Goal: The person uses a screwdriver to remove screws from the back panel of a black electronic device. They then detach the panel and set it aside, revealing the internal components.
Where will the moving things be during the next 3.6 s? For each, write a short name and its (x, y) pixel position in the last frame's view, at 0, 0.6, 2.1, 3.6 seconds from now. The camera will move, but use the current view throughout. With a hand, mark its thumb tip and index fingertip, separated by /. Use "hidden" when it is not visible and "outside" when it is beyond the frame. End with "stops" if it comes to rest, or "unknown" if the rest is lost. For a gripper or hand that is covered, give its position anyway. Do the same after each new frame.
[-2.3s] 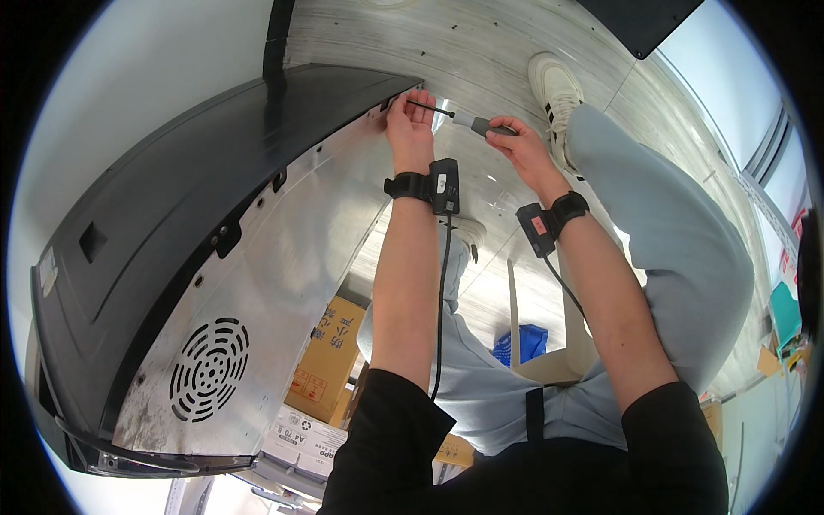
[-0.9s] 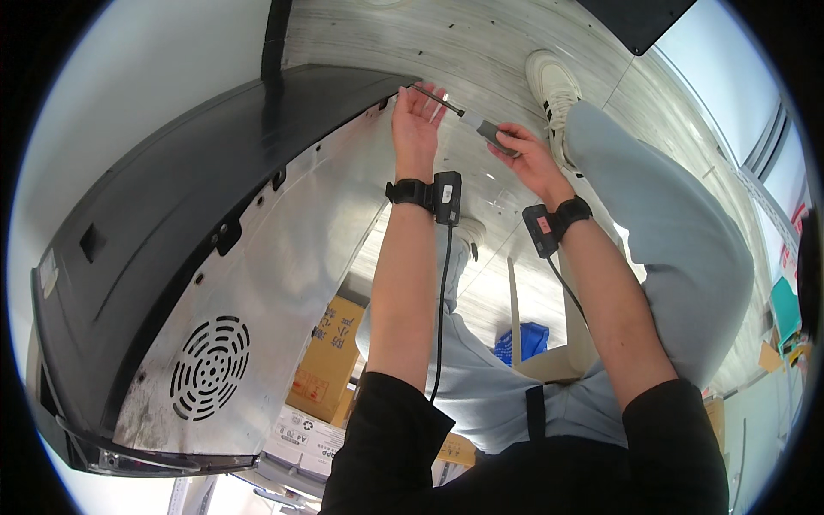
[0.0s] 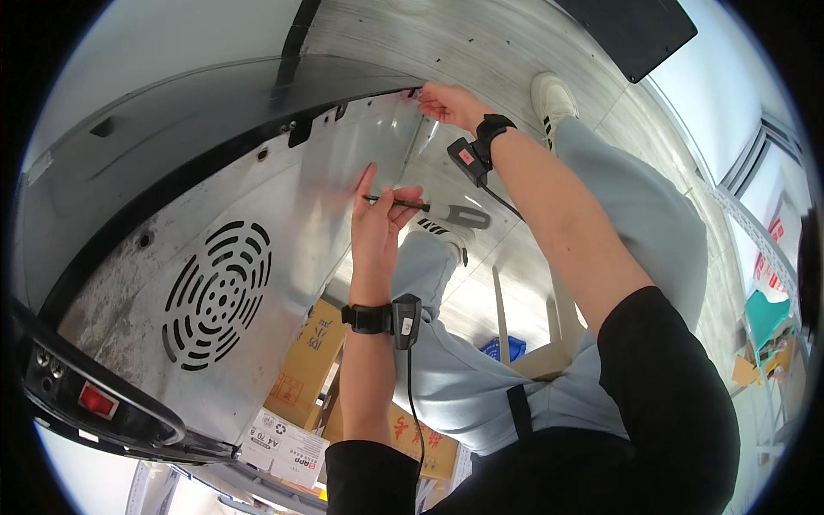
gray-handled screwdriver: (438, 210) (439, 201) (440, 200) (469, 128)
left hand: (387, 189)/(377, 170) (380, 179)/(378, 163) (383, 179)/(381, 162) (439, 96)/(433, 99)
right hand: (423, 91)/(420, 98) (422, 93)/(421, 98) (426, 85)/(419, 96) (501, 130)/(488, 145)

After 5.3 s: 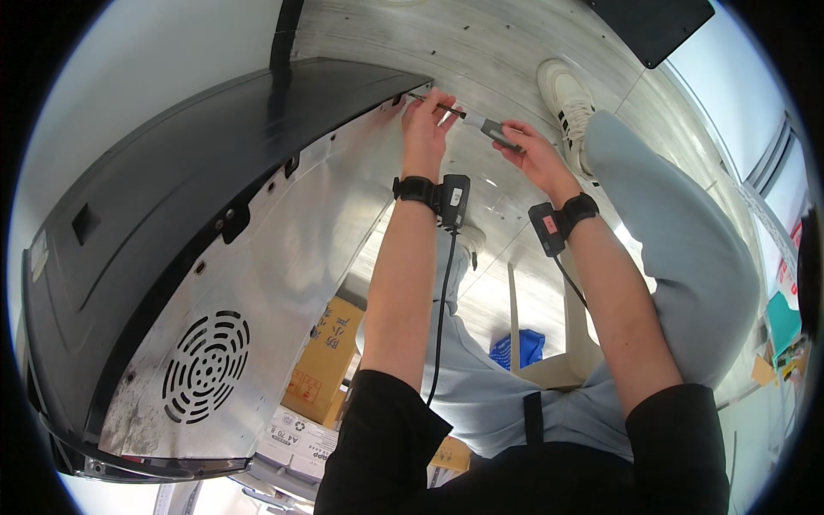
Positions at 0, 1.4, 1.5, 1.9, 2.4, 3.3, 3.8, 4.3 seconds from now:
gray-handled screwdriver: (472, 120) (480, 121) (483, 123) (486, 119) (489, 117) (475, 116) stops
left hand: (436, 93)/(435, 95) (440, 100)/(441, 101) (441, 100)/(444, 100) (409, 98)/(416, 95) (410, 95)/(420, 91) (440, 96)/(441, 93) stops

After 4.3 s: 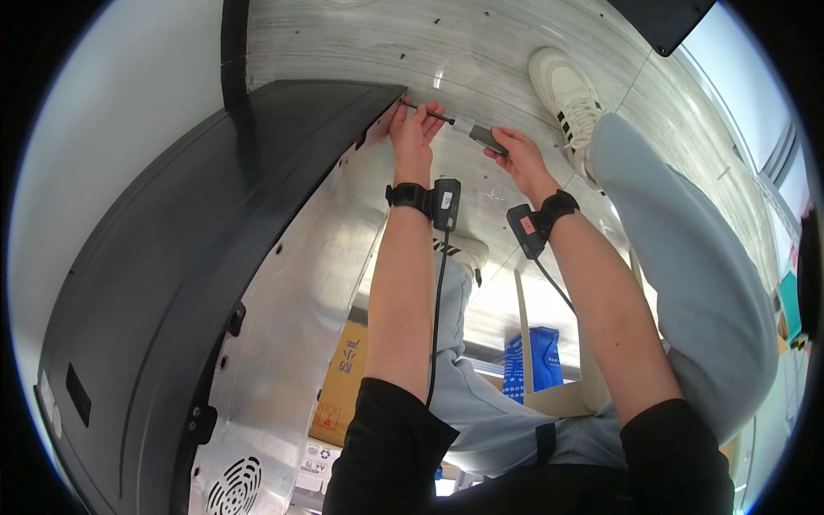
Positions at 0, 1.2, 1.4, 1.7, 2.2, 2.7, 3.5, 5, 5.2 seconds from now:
gray-handled screwdriver: (461, 125) (474, 122) (473, 123) (468, 125) (465, 119) (465, 118) (463, 117) (477, 127) (481, 125)
left hand: (422, 105)/(416, 98) (400, 103)/(405, 95) (399, 100)/(406, 95) (400, 100)/(406, 94) (404, 104)/(408, 96) (403, 104)/(407, 96) (413, 101)/(420, 100) (410, 103)/(416, 102) (401, 105)/(408, 103)
right hand: (496, 129)/(492, 130) (511, 133)/(502, 132) (511, 133)/(501, 133) (506, 131)/(498, 131) (500, 122)/(496, 121) (499, 120)/(496, 119) (495, 125)/(495, 119) (509, 140)/(508, 130) (513, 141)/(511, 133)

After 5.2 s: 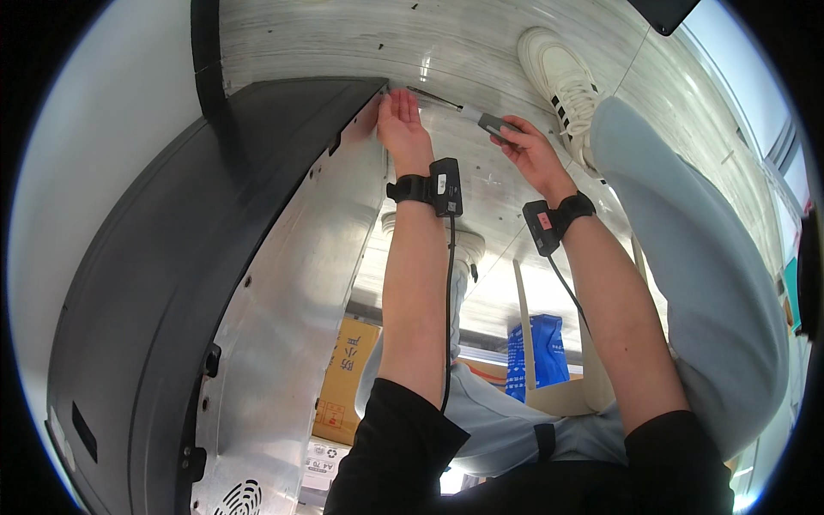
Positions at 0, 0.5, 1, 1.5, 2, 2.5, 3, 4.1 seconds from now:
left hand: (383, 98)/(390, 94) (380, 96)/(386, 88) (382, 96)/(382, 84) (381, 95)/(385, 86) (382, 95)/(381, 79) (383, 91)/(382, 87) (381, 94)/(381, 82) (384, 93)/(385, 90)

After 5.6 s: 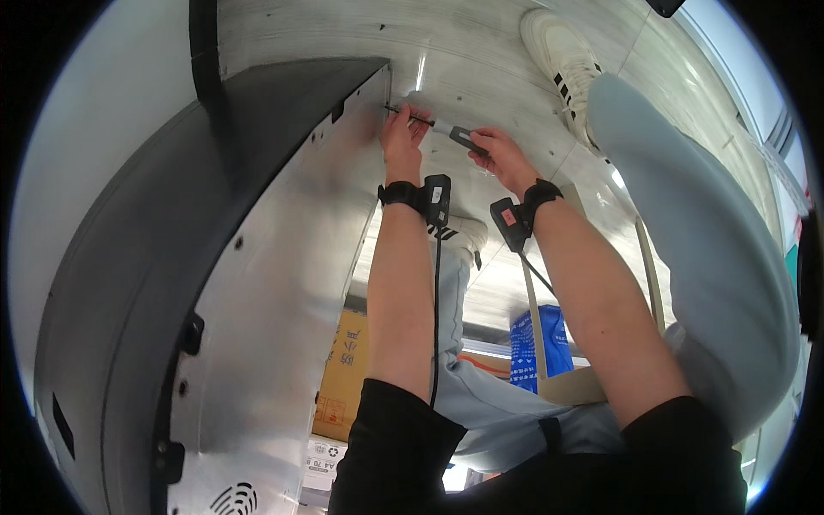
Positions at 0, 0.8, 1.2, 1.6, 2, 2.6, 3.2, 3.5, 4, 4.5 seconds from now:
gray-handled screwdriver: (442, 127) (443, 127) (444, 125) (445, 118) (443, 121) (445, 121) (458, 135) (447, 167) (432, 176) (432, 179)
left hand: (406, 106)/(408, 108) (406, 104)/(406, 107) (405, 105)/(406, 108) (413, 105)/(414, 110) (413, 103)/(415, 105) (416, 105)/(414, 107) (422, 118)/(423, 119) (408, 152)/(413, 154) (398, 159)/(405, 161) (399, 161)/(403, 162)
right hand: (473, 133)/(471, 133) (474, 133)/(471, 132) (472, 135)/(473, 129) (474, 125)/(477, 120) (476, 119)/(470, 123) (476, 123)/(470, 122) (492, 132)/(484, 137) (478, 159)/(472, 172) (463, 169)/(457, 184) (464, 172)/(457, 186)

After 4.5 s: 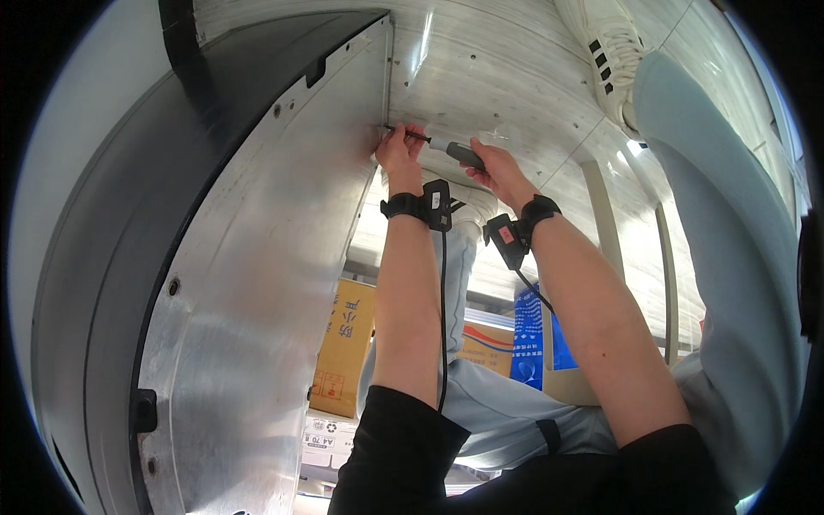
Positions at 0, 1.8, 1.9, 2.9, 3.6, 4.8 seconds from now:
gray-handled screwdriver: (438, 144) (446, 141) (445, 143) (455, 150) (441, 212) (424, 209)
left hand: (400, 124)/(405, 125) (417, 123)/(413, 124) (417, 123)/(412, 125) (420, 137)/(421, 135) (394, 194)/(392, 189) (378, 191)/(374, 186)
right hand: (474, 139)/(466, 154) (480, 143)/(477, 147) (479, 143)/(476, 148) (484, 154)/(484, 153) (474, 215)/(470, 215) (452, 222)/(459, 209)

